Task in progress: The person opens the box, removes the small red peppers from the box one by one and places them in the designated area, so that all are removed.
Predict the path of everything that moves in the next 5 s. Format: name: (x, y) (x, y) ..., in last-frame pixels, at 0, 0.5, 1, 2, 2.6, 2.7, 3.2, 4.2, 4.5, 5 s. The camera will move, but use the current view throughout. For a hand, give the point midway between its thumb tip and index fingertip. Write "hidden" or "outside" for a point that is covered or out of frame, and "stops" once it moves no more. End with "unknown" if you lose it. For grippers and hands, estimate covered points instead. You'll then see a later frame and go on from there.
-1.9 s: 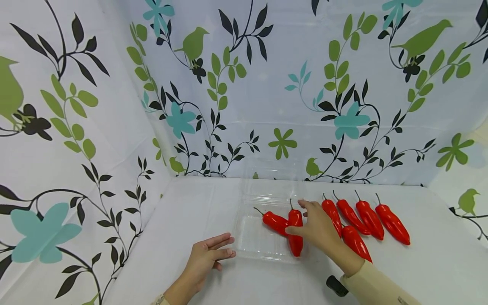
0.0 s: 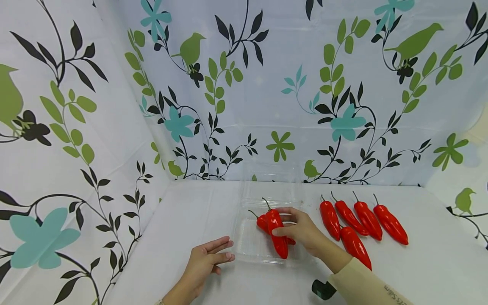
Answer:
small red pepper: (278, 234) (282, 230) (302, 227) (352, 233) (374, 243) (377, 246) (380, 251) (381, 255) (382, 257) (382, 260)
right hand: (270, 220) (278, 213) (299, 209) (347, 214) (366, 225) (367, 228) (369, 236) (371, 241) (374, 239) (360, 222)

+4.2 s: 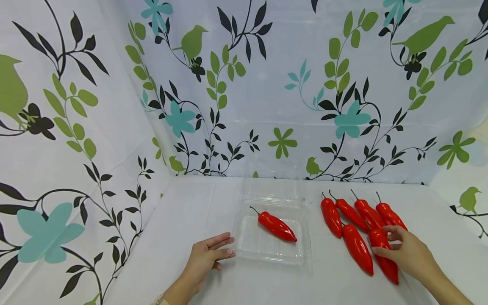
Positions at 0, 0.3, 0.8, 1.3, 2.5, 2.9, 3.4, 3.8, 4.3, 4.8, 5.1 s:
small red pepper: (277, 226) (277, 226) (277, 226) (277, 226) (277, 226) (277, 226) (276, 228) (272, 232) (271, 234) (268, 230) (264, 229)
right hand: (373, 240) (376, 238) (363, 221) (327, 216) (275, 214) (270, 218) (266, 223) (265, 227) (264, 227) (263, 224) (260, 221)

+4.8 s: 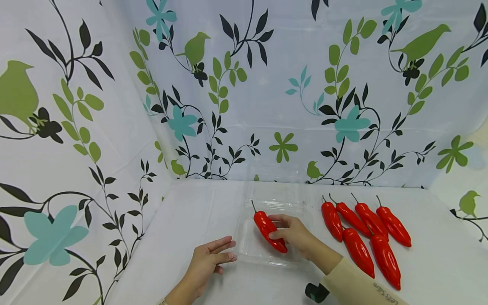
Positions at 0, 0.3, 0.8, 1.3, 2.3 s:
small red pepper: (270, 232) (266, 232) (272, 226) (283, 222) (358, 225)
right hand: (264, 226) (261, 224) (269, 216) (282, 211) (352, 212)

